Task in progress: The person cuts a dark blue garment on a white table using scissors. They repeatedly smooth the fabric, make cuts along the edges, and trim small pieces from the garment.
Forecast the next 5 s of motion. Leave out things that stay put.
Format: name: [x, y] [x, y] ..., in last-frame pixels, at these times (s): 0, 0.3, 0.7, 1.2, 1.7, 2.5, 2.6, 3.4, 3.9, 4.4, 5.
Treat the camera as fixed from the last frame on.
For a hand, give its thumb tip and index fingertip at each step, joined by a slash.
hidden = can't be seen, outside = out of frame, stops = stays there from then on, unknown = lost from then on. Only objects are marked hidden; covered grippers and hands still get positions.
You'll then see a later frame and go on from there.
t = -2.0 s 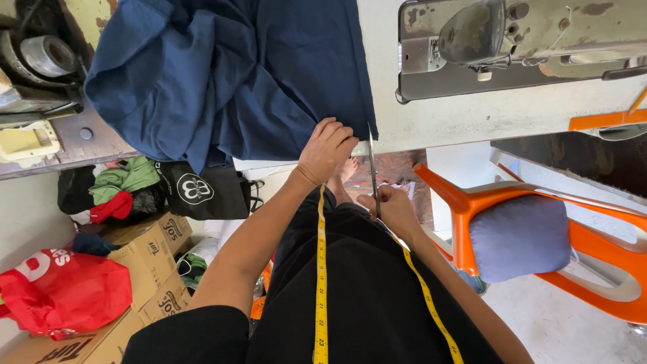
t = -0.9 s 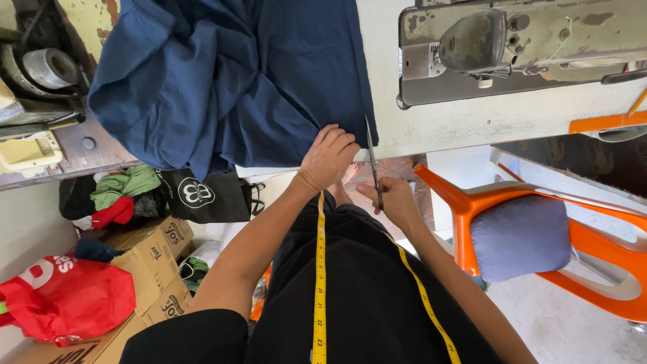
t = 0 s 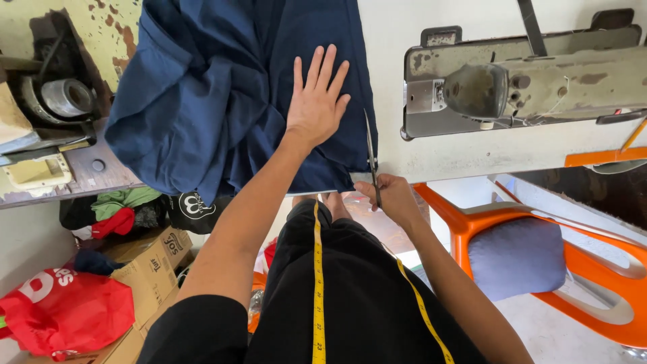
dark blue garment: [248, 99] [248, 96] [248, 91] [247, 89] [247, 85] [245, 77] [245, 76] [246, 76] [255, 112] [283, 121] [263, 111]
metal tailor's scissors: [372, 162] [371, 155] [367, 134] [364, 119] [362, 107] [355, 82] [354, 77] [347, 44] [370, 179] [448, 164] [485, 136]
left hand: [349, 95]/[347, 61] [352, 96]/[346, 57] [351, 96]/[346, 58] [351, 96]/[343, 57] [351, 96]/[344, 57] [350, 96]/[341, 56] [349, 97]/[341, 56] [349, 96]/[340, 57] [341, 188]/[340, 164] [327, 13]/[321, 10] outside
right hand: [355, 183]/[374, 199] [355, 176]/[371, 191] [350, 160]/[374, 173] [349, 147]/[378, 161] [346, 136]/[365, 152] [342, 112]/[357, 130] [341, 108]/[355, 126] [334, 77]/[349, 97] [352, 201]/[370, 215] [424, 185]/[430, 193] [285, 140]/[279, 104]

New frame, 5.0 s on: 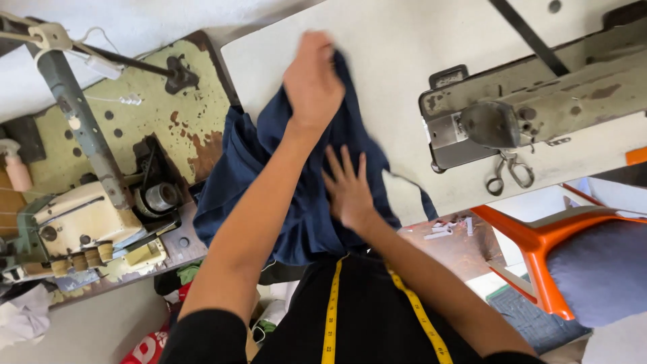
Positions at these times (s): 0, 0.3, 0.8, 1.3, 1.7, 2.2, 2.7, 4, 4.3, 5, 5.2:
dark blue garment: [308, 182] [315, 171] [328, 173] [320, 167] [314, 167] [266, 210] [255, 245] [273, 255] [272, 255] [272, 267] [267, 274]
metal tailor's scissors: [508, 164] [508, 164] [508, 164] [508, 164] [508, 164] [478, 172] [386, 286] [424, 276] [468, 293] [477, 276] [423, 304]
left hand: [321, 51]/[331, 46] [343, 61]/[336, 55] [368, 76]/[365, 48] [347, 52]/[333, 38] [344, 53]/[348, 54] [334, 166]/[337, 160] [338, 202]/[342, 203] [365, 206]/[367, 204] [364, 213]/[365, 213] [359, 225]/[360, 222] [350, 228]/[353, 226]
right hand: [330, 198]/[320, 169] [340, 210]/[342, 185] [341, 182]/[347, 152] [351, 207]/[358, 176] [472, 162]/[492, 152] [475, 184]/[476, 180] [379, 226]/[381, 237] [392, 216]/[393, 205] [391, 215]/[393, 208] [387, 212]/[392, 194] [373, 218]/[374, 206]

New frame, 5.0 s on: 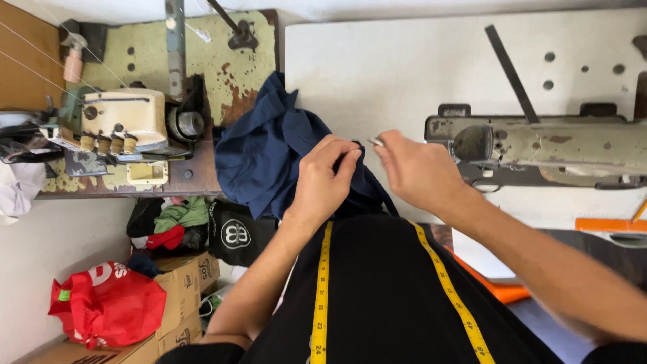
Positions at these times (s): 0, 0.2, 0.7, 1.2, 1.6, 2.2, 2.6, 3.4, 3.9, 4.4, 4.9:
dark blue garment: [283, 160] [277, 165] [275, 161] [277, 160] [277, 157] [278, 156] [276, 154] [277, 152] [271, 154] stops
metal tailor's scissors: [430, 165] [391, 153] [382, 164] [396, 176] [390, 182] [396, 178] [390, 178] [388, 177] [366, 145] [377, 144] [381, 154]
left hand: [357, 150]/[358, 150] [350, 149]/[352, 150] [350, 153]/[354, 155] [345, 147]/[352, 148] [356, 143]/[363, 140] [355, 148]/[360, 144] [359, 143]/[364, 138] [352, 147]/[358, 144] [352, 142]/[358, 138] [359, 153]/[362, 153] [360, 148]/[364, 146]
right hand: [380, 150]/[386, 145] [369, 146]/[373, 135] [363, 151]/[362, 157] [395, 138]/[382, 148] [372, 158]/[375, 163] [376, 144]/[379, 150] [369, 153]/[376, 156] [371, 135]/[377, 140] [360, 142]/[360, 134] [373, 144]/[370, 148] [385, 157]/[385, 156]

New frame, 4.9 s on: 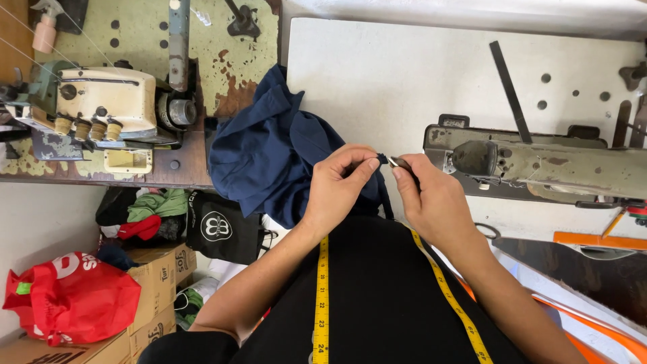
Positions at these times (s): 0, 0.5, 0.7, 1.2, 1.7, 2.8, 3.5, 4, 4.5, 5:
dark blue garment: [281, 160] [282, 162] [283, 162] [280, 161] [283, 161] [280, 160] [280, 160] [281, 161] [281, 162] [293, 174]
metal tailor's scissors: [414, 177] [435, 196] [451, 200] [417, 173] [417, 172] [401, 177] [405, 178] [408, 180] [404, 179] [407, 183]
left hand: [376, 160]/[379, 158] [376, 166]/[380, 164] [380, 168]/[381, 165] [369, 165]/[371, 164] [368, 162]/[371, 164] [370, 158]/[368, 153] [374, 159]/[373, 154] [365, 146]/[365, 146] [359, 144]/[356, 152] [317, 104]/[310, 106]
right hand: [400, 172]/[398, 169] [393, 175]/[398, 171] [398, 182]/[401, 176] [388, 167]/[385, 153] [396, 152]/[392, 158] [376, 162]/[370, 159] [379, 164]/[373, 160] [387, 159]/[380, 155] [380, 160]/[373, 156] [382, 164]/[378, 162]

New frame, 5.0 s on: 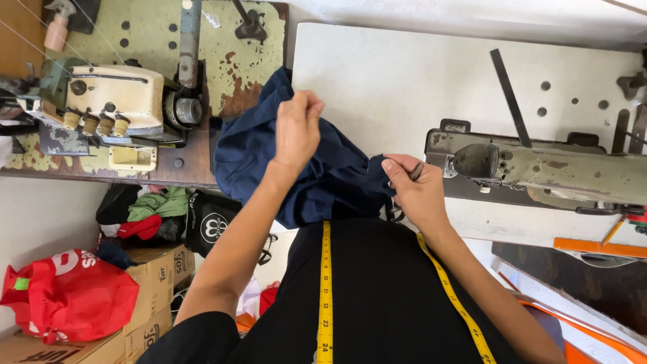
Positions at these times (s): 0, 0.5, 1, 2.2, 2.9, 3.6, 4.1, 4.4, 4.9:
dark blue garment: [298, 170] [286, 158] [306, 165] [297, 157] [321, 137] [327, 140] [324, 134] [323, 136] [316, 140]
metal tailor's scissors: [410, 180] [413, 178] [420, 178] [422, 153] [472, 202] [480, 196] [482, 194] [474, 195] [411, 220]
left hand: [323, 103]/[316, 104] [366, 141]/[357, 153] [298, 96]/[298, 107] [370, 127]/[371, 123] [381, 120]/[385, 99] [375, 111]/[378, 82] [382, 138]/[380, 107] [376, 159]/[372, 121] [369, 176]/[374, 135]
right hand: [386, 162]/[381, 160] [390, 159]/[385, 157] [398, 156]/[392, 154] [395, 134]/[393, 127] [443, 202]/[434, 197] [333, 217]/[337, 195] [480, 220]/[482, 202] [482, 218]/[481, 205] [394, 244]/[402, 253]

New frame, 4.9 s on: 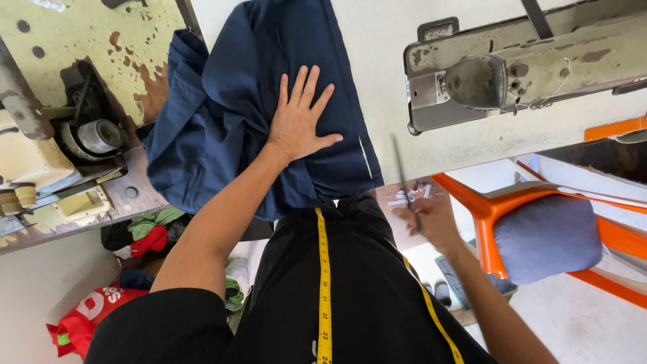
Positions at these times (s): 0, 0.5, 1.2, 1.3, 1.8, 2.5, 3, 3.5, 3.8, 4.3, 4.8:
metal tailor's scissors: [404, 187] [375, 186] [383, 175] [381, 186] [368, 164] [366, 165] [360, 150] [356, 132] [356, 127] [350, 108] [347, 104]
left hand: [342, 139]/[332, 85] [342, 145]/[334, 91] [342, 143]/[333, 89] [341, 143]/[332, 89] [343, 142]/[333, 89] [343, 142]/[333, 89] [342, 140]/[332, 89] [337, 81]/[323, 27] stops
right hand: [393, 213]/[405, 217] [371, 207]/[378, 217] [380, 197]/[384, 210] [377, 214]/[388, 226] [361, 189]/[371, 196] [353, 193]/[370, 203] [347, 178]/[368, 190] [344, 161]/[371, 172] [345, 156]/[365, 169] [338, 138]/[368, 150] [338, 135]/[364, 147]

